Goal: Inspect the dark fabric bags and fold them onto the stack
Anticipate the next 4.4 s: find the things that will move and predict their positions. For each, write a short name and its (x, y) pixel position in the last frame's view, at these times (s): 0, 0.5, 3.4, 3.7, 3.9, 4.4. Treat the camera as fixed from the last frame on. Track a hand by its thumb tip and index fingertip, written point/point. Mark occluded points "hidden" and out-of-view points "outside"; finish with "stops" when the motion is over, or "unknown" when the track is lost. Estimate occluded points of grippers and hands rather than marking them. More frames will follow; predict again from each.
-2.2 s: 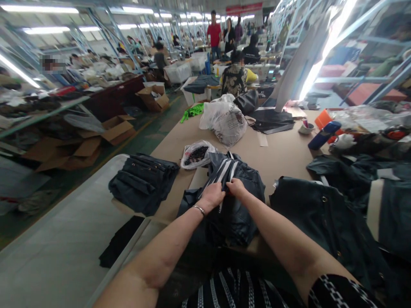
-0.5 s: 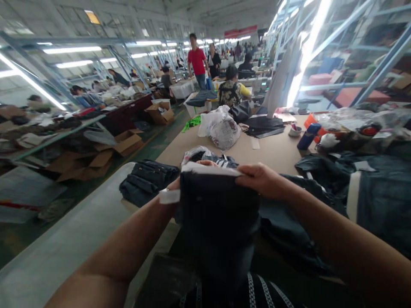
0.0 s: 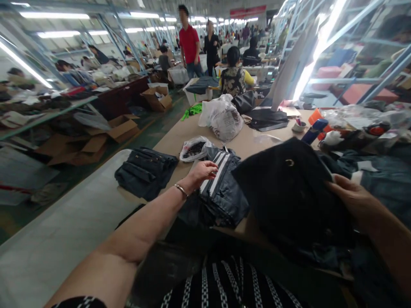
dark fabric bag: (292, 197) (301, 212) (301, 212) hidden hidden hidden
dark fabric bag: (226, 190) (227, 188) (213, 201) (250, 188) (291, 197) (297, 210)
left hand: (218, 170)/(219, 168) (212, 186)/(212, 182) (219, 166)/(220, 168) unknown
right hand: (318, 184)/(316, 182) (235, 184)/(234, 183) (232, 169)/(232, 175) (277, 169)/(276, 177) (333, 188)/(328, 192) (243, 191)/(241, 190)

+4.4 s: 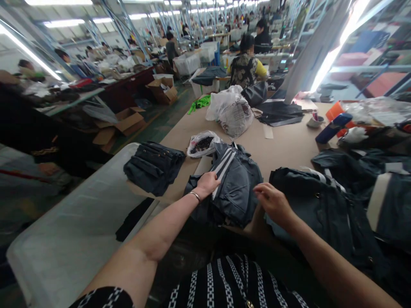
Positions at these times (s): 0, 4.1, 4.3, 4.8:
dark fabric bag: (236, 187) (315, 216) stops
right hand: (258, 192)/(255, 191) (342, 206)/(348, 198) (303, 194)/(300, 185) (222, 172)/(226, 176)

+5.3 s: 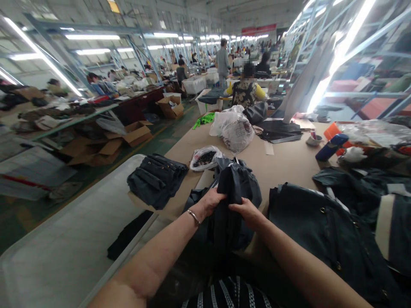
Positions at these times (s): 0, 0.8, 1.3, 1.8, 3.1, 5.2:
dark fabric bag: (232, 205) (227, 245) (250, 261) hidden (326, 242) (326, 242)
dark fabric bag: hidden hidden hidden (236, 200) (236, 212) (238, 200)
left hand: (232, 196)/(231, 193) (221, 189)/(220, 190) (236, 182)/(233, 183) (220, 190)/(220, 188) (246, 223)/(245, 224) unknown

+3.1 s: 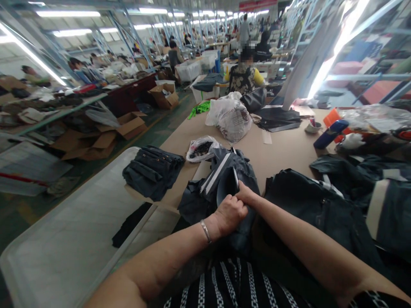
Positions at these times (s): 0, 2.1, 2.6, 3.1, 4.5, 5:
dark fabric bag: (232, 201) (233, 191) (243, 175) (311, 224) (324, 208) (324, 208)
dark fabric bag: hidden hidden hidden (231, 192) (242, 190) (238, 203)
right hand: (235, 195)/(235, 186) (247, 186)/(243, 194) (259, 164)/(256, 175) (306, 202)/(296, 205) (268, 171)/(263, 166) (253, 217)/(262, 233)

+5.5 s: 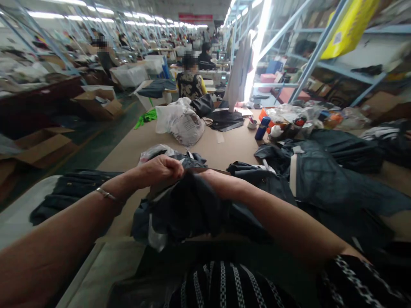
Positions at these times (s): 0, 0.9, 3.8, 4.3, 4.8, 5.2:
dark fabric bag: (189, 205) (246, 192) hidden hidden hidden hidden
dark fabric bag: hidden (192, 192) (192, 192) (192, 192) (194, 196) (198, 198)
left hand: (181, 177)/(174, 180) (199, 155)/(203, 157) unknown
right hand: (194, 187)/(195, 188) (271, 180)/(270, 173) unknown

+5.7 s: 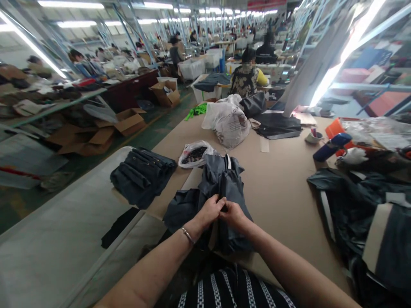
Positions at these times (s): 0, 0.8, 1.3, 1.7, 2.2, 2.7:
dark fabric bag: (232, 210) (262, 261) (242, 220) (260, 198) (296, 241) (296, 241)
dark fabric bag: hidden (219, 172) (219, 172) (219, 172) (219, 172) (227, 201)
left hand: (225, 198)/(225, 200) (211, 194)/(215, 192) (225, 180)/(227, 184) unknown

